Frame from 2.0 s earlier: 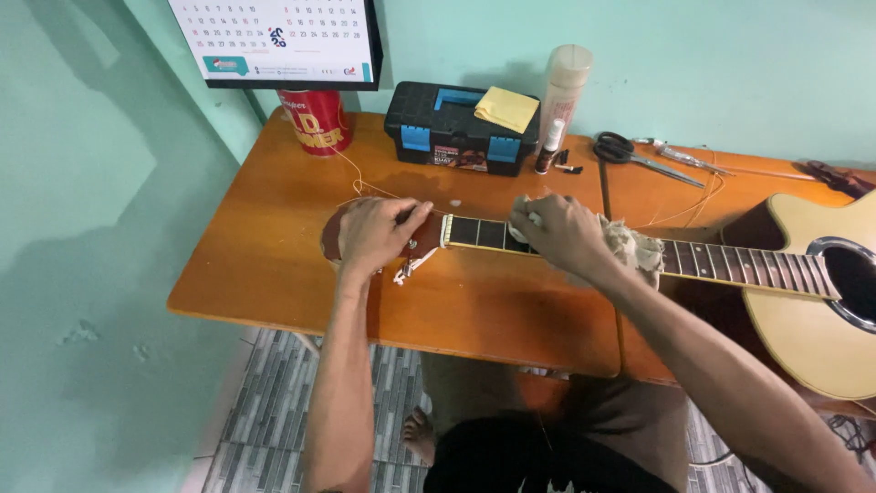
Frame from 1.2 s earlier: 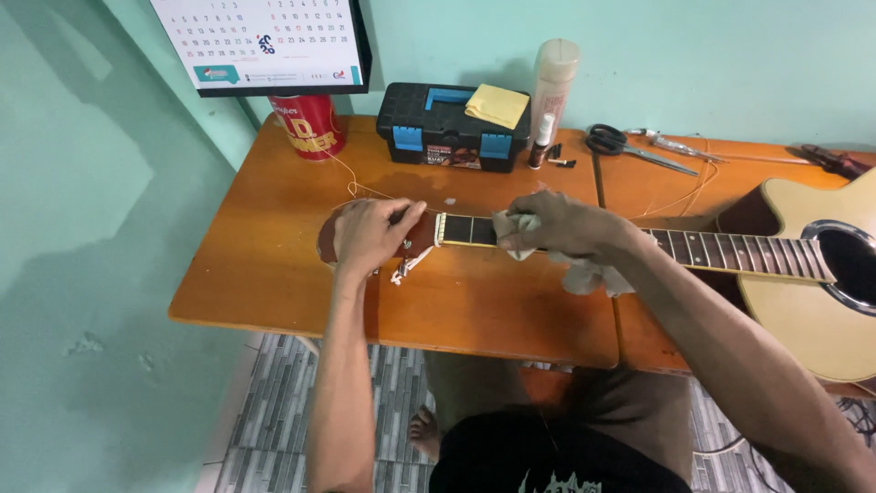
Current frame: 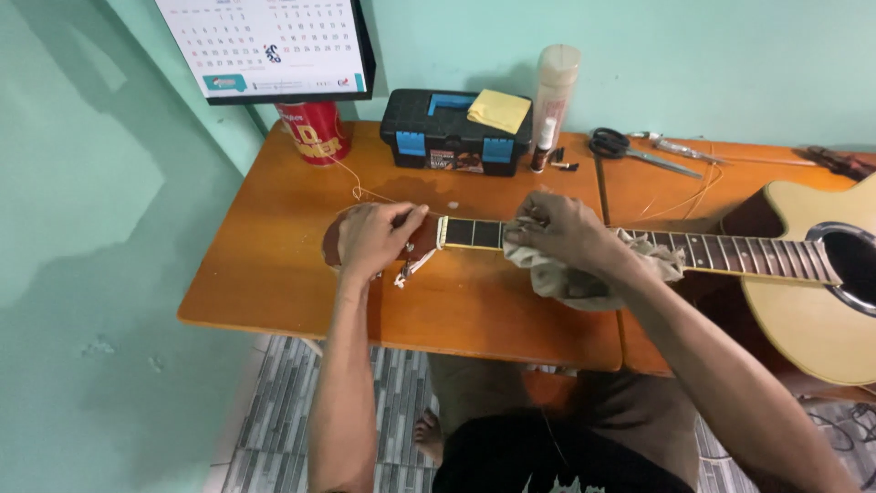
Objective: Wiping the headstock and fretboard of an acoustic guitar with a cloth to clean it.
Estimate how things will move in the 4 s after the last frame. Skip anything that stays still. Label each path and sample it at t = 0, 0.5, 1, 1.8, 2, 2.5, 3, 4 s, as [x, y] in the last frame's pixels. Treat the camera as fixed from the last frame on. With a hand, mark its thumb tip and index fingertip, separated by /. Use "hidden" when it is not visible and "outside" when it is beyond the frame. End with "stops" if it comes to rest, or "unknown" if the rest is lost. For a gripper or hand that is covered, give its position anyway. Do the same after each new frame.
stained beige cleaning cloth: [582, 271] [583, 277] [581, 275] [583, 274] [597, 265] [589, 274] [596, 266] [599, 265]
right hand: [511, 241]/[516, 224] [518, 261]/[527, 246] [514, 242]/[529, 237] [506, 237]/[522, 231] [503, 226]/[524, 225] [504, 257]/[521, 243] [503, 223]/[519, 222] [507, 227]/[533, 228]

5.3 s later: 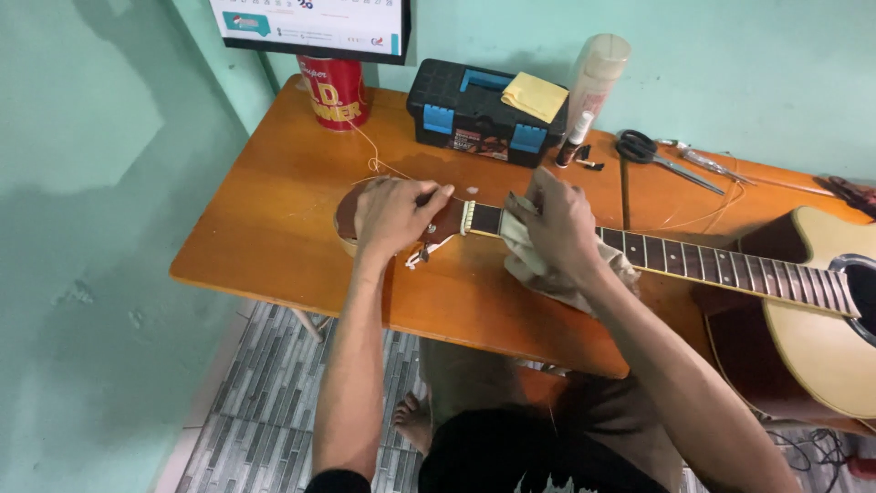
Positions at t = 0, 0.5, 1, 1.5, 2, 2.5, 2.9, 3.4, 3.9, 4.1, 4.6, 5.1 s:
stained beige cleaning cloth: [554, 270] [555, 273] [559, 271] [556, 269] [568, 272] [578, 267] [573, 265] [554, 270] [543, 266] stops
left hand: [450, 190]/[440, 209] [453, 192]/[443, 205] [457, 193]/[445, 211] [459, 192]/[449, 206] [460, 189]/[453, 199] [459, 188]/[452, 199] [455, 188]/[448, 195] [455, 188]/[450, 195] [454, 194]/[447, 196] [455, 192]/[449, 196] [456, 194]/[448, 203] [457, 192]/[445, 194]
right hand: [506, 207]/[530, 208] [506, 205]/[532, 210] [500, 226]/[525, 222] [505, 236]/[524, 229] [510, 249]/[523, 235] [500, 210]/[522, 218] [497, 224]/[514, 225] [496, 242]/[512, 231] [499, 220]/[516, 218] [500, 224]/[521, 221] [504, 228]/[524, 221] [500, 198]/[524, 205]

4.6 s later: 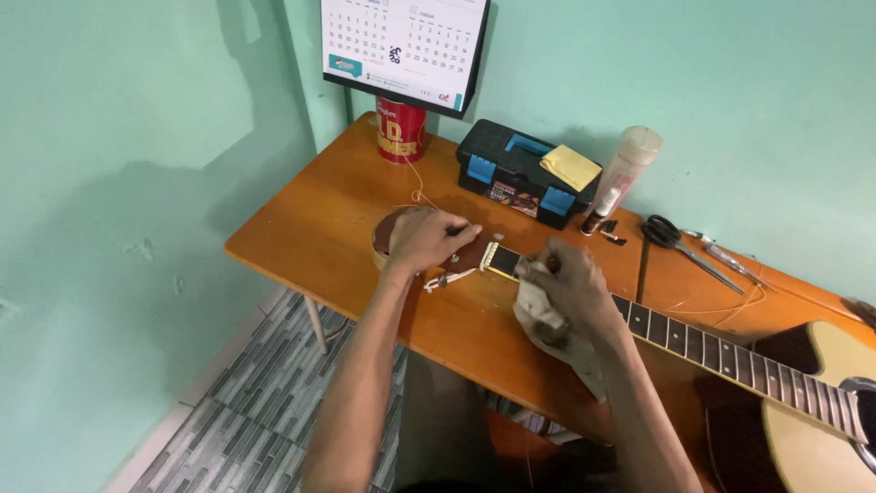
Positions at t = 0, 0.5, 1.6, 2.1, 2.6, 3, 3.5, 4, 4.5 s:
stained beige cleaning cloth: [550, 323] [550, 323] [552, 326] [580, 330] [673, 296] [606, 317] [626, 329] [742, 320] [566, 308]
left hand: [482, 234]/[473, 242] [483, 232]/[473, 234] [484, 232]/[472, 239] [484, 231]/[472, 243] [480, 229]/[466, 238] [478, 227]/[452, 252] [478, 229]/[462, 248] [480, 233]/[467, 248] [478, 233]/[469, 244]
right hand: [520, 274]/[539, 273] [521, 248]/[542, 260] [515, 263]/[536, 268] [561, 250]/[576, 256] [676, 211]/[663, 224] [624, 284]/[619, 302] [658, 315]/[677, 325] [811, 276]/[783, 266] [514, 253]/[512, 258]

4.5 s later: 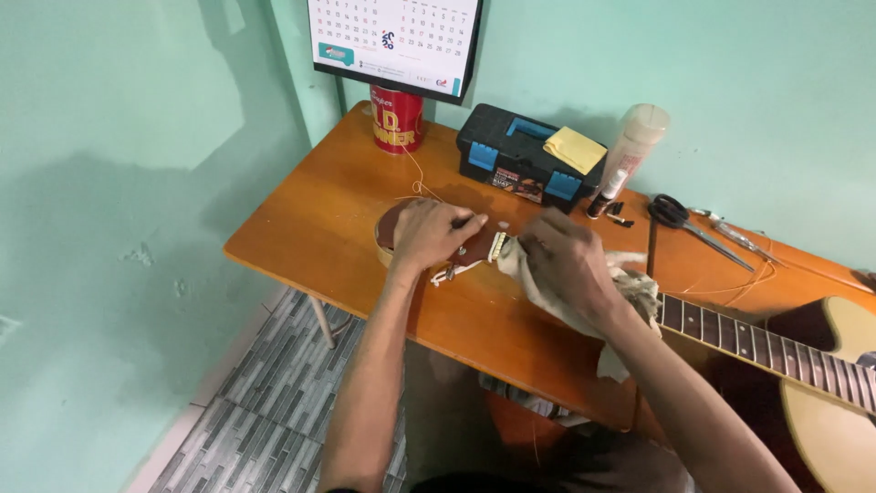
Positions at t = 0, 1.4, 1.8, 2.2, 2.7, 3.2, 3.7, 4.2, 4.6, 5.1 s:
stained beige cleaning cloth: [582, 294] [571, 290] [575, 291] [572, 291] [568, 293] [562, 293] [559, 296] [567, 299] stops
right hand: [526, 240]/[524, 246] [498, 265]/[507, 227] [506, 299]/[508, 256] [491, 265]/[505, 224] [484, 258]/[510, 225] [473, 266]/[508, 226] [512, 262]/[507, 238] [487, 300]/[513, 247] [467, 307]/[516, 252] [460, 313]/[513, 252]

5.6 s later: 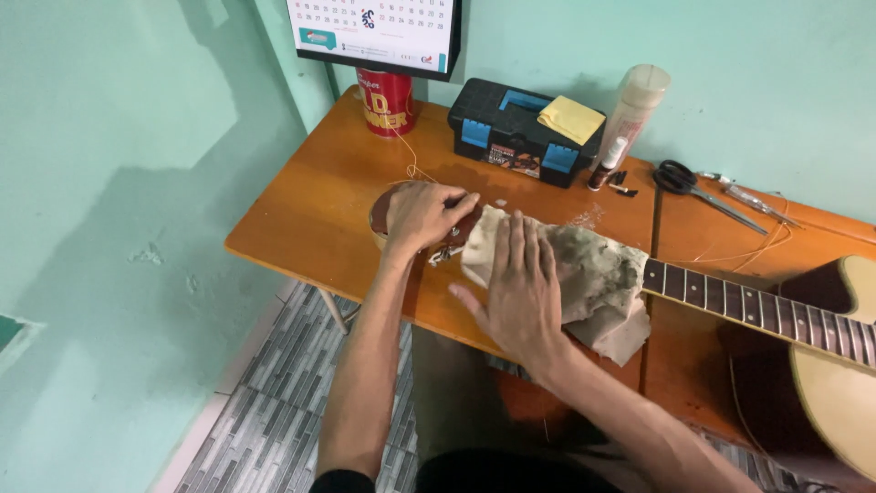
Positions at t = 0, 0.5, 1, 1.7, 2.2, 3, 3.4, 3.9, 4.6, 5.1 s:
right hand: [448, 291]/[507, 224] [453, 282]/[506, 212] [442, 268]/[508, 206] [441, 291]/[508, 216] [443, 274]/[505, 204] [439, 310]/[507, 231] [443, 285]/[506, 207] [441, 267]/[505, 201] [446, 307]/[505, 217] [446, 275]/[507, 202]

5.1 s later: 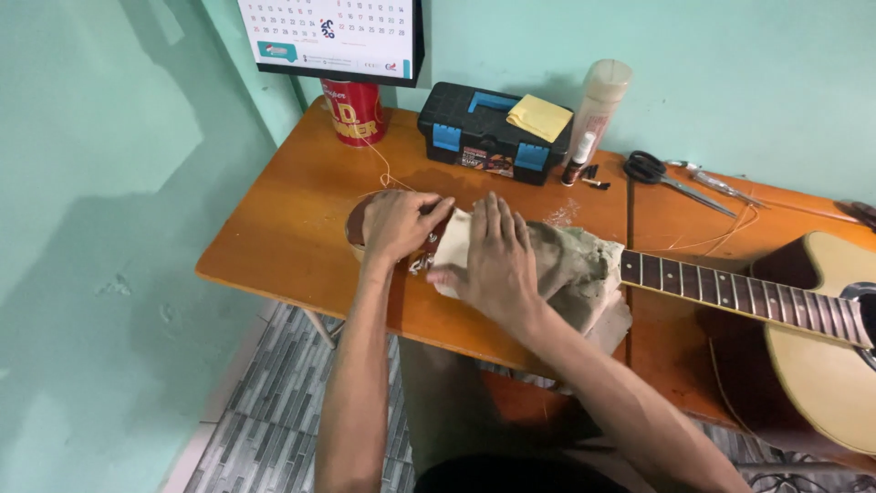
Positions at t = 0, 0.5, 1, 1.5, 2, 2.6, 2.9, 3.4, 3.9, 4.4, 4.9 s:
stained beige cleaning cloth: [542, 274] [542, 267] [547, 270] [545, 278] [545, 277] [551, 273] [551, 275] [555, 276] [563, 279] [565, 275] [571, 276]
right hand: [427, 283]/[482, 205] [427, 270]/[479, 204] [442, 288]/[497, 210] [419, 315]/[485, 231] [415, 305]/[484, 227] [448, 277]/[510, 212] [451, 346]/[512, 251] [459, 330]/[518, 240] [467, 330]/[521, 236] [474, 306]/[524, 224] [478, 295]/[531, 214]

